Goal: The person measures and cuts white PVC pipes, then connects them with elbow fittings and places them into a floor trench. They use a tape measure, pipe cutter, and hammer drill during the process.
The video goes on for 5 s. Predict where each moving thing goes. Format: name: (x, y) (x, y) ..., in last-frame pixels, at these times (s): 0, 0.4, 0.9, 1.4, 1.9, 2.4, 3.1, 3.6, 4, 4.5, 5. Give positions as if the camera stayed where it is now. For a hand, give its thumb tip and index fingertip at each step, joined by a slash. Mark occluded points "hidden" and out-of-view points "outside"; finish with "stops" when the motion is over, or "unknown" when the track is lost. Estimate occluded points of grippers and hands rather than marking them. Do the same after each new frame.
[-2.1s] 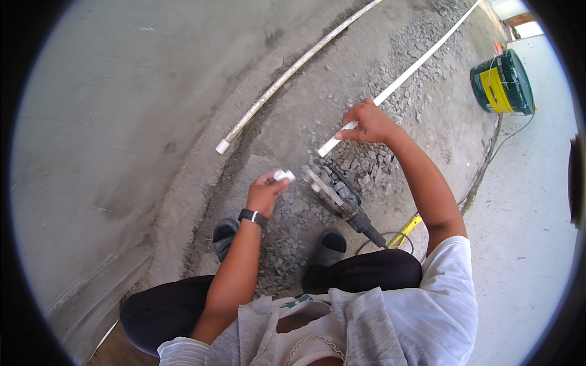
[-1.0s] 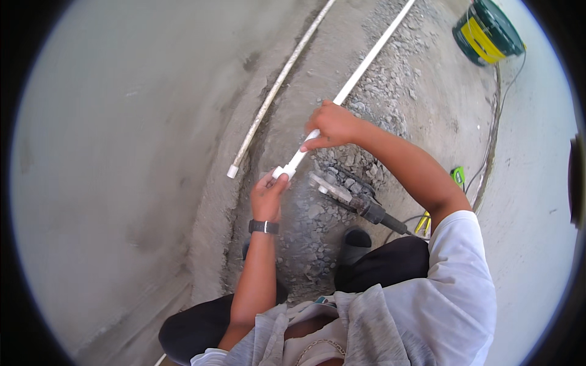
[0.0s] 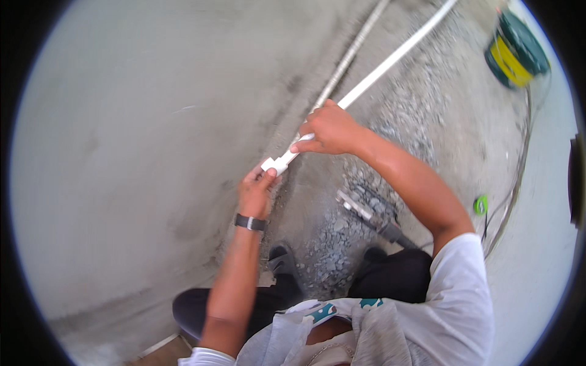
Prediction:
clean white PVC pipe: (375, 74) (319, 50) (312, 106) (332, 130) (317, 115) (313, 93) (312, 87) (317, 109) (309, 98) (361, 83) (342, 88)
white PVC elbow fitting: (274, 166) (133, 240) (127, 317) (135, 309) (137, 283) (154, 259) (154, 270) (162, 258) (163, 243) (213, 248) (221, 232)
left hand: (272, 166)/(270, 160) (70, 260)/(86, 208) (102, 334)/(88, 267) (102, 321)/(100, 270) (99, 274)/(114, 234) (132, 229)/(158, 205) (124, 247)/(150, 223) (133, 235)/(161, 217) (119, 233)/(133, 215) (278, 161)/(268, 161) (292, 156)/(287, 158)
right hand: (298, 151)/(312, 141) (155, 220)/(169, 189) (155, 300)/(149, 279) (158, 297)/(149, 279) (158, 276)/(157, 259) (173, 256)/(172, 244) (176, 266)/(184, 245) (172, 259)/(191, 238) (184, 234)/(199, 215) (249, 226)/(245, 222) (369, 206)/(373, 190)

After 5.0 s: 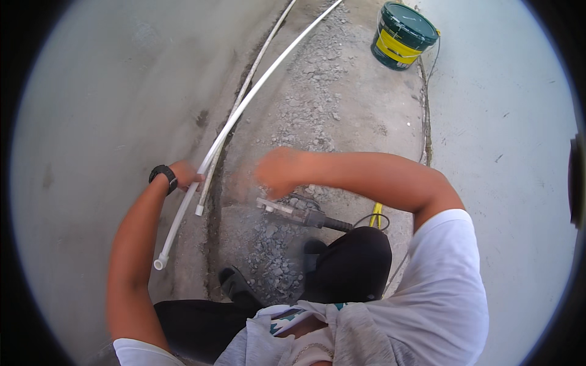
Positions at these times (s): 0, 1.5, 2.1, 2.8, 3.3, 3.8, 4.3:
clean white PVC pipe: (234, 117) (230, 142) (267, 176) (273, 140) stops
white PVC elbow fitting: (160, 263) (154, 301) hidden hidden hidden hidden hidden
dirty white pipe with coupling: (243, 91) (243, 91) (243, 91) (201, 119) (219, 111) (214, 107) (222, 119)
pipe fusion welding tool: (302, 216) (373, 145) (368, 143) stops
left hand: (201, 180)/(197, 183) (186, 232)/(182, 233) (219, 302)/(216, 300) (177, 215)/(173, 215) (182, 204)/(178, 205) (177, 196)/(173, 198) (191, 205)/(189, 205)
right hand: (270, 198)/(270, 184) (341, 151)/(360, 148) (230, 221)/(229, 219) (193, 178)/(203, 171) (194, 141)/(206, 128) (198, 136)/(203, 124) (207, 146)/(214, 131)

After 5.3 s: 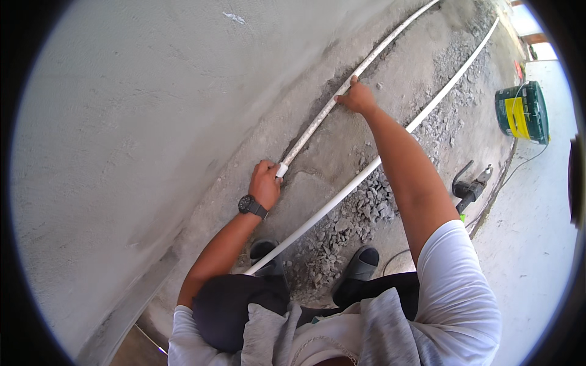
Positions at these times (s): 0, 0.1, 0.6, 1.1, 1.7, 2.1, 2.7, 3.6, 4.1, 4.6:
clean white PVC pipe: (374, 166) (374, 166) (374, 166) (374, 166) (374, 166) (374, 166) (374, 166) (374, 166) (374, 185) (402, 173)
white PVC elbow fitting: hidden hidden hidden hidden hidden hidden hidden hidden (217, 317) outside
dirty white pipe with coupling: (353, 79) (353, 81) (354, 78) (355, 79) (357, 77) (349, 82) (353, 69) (337, 105) (350, 162) (350, 162)
left hand: (280, 181)/(279, 167) (280, 180)/(279, 167) (285, 175)/(286, 162) (285, 177)/(280, 163) (292, 169)/(288, 156) (294, 170)/(290, 157) (298, 160)/(295, 144) (271, 235)/(268, 228) (290, 270)/(286, 264) (251, 328)/(238, 323)
right hand: (335, 100)/(357, 80) (336, 100)/(358, 79) (340, 96)/(357, 76) (353, 89)/(358, 84) (349, 90)/(362, 87) (348, 88)/(357, 83) (353, 77)/(358, 71) (338, 108)/(350, 94) (410, 171)/(391, 141) (459, 153)/(462, 140)

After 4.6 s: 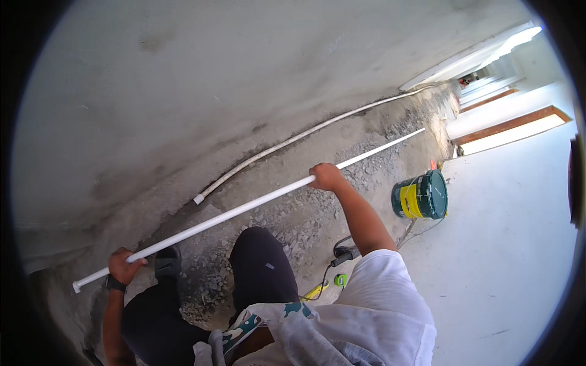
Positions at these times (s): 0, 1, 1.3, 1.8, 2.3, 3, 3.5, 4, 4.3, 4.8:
clean white PVC pipe: (272, 196) (138, 350) (141, 335) (124, 327) (118, 308) (131, 279) (139, 281) (95, 330) hidden hidden
left hand: (146, 262)/(137, 260) (122, 353)/(107, 358) (115, 354)/(115, 351) (109, 337)/(110, 342) (105, 325)/(107, 334) (98, 306)/(100, 312) (98, 309)/(94, 313) (105, 339)/(100, 335) unknown
right hand: (311, 185)/(315, 179) (172, 332)/(183, 317) (165, 328)/(173, 315) (137, 318)/(144, 310) (125, 301)/(131, 291) (121, 281)/(128, 270) (125, 277)/(128, 269) (131, 306)/(128, 294) (91, 355)/(85, 338) unknown

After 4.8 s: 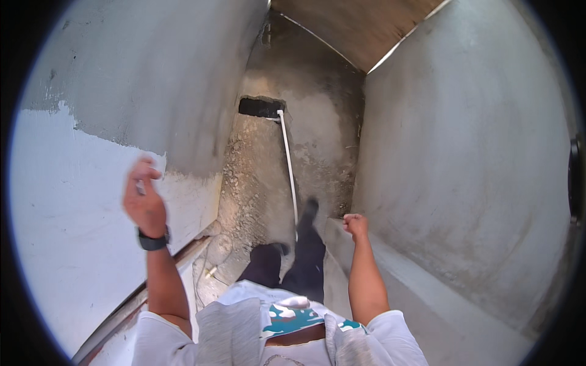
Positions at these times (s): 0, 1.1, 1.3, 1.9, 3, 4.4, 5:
clean white PVC pipe: (292, 183) (292, 183) (292, 183) (292, 183) (296, 157) (297, 163) (299, 162)
right hand: (347, 212)/(347, 217) (303, 49)/(309, 49) (293, 49)/(296, 49) (284, 98)/(283, 97) (288, 113)/(289, 112) (283, 114)/(283, 114) (283, 111)/(282, 111)

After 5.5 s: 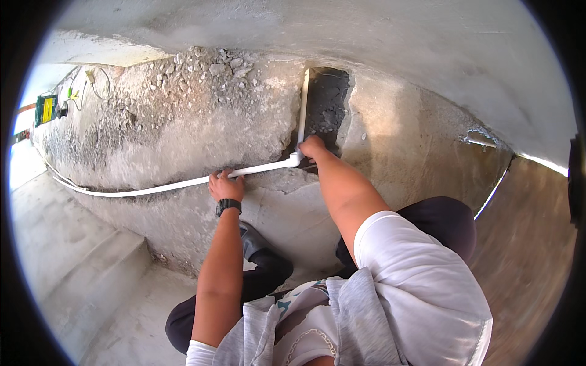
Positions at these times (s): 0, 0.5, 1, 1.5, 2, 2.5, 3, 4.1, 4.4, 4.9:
right hand: (298, 146)/(303, 147) (287, 157)/(290, 161) (290, 159)/(293, 166) (295, 143)/(303, 145) (291, 141)/(297, 142) (292, 137)/(299, 139) (291, 135)/(298, 138) (290, 137)/(297, 139) (289, 136)/(296, 139) (290, 142)/(296, 147)

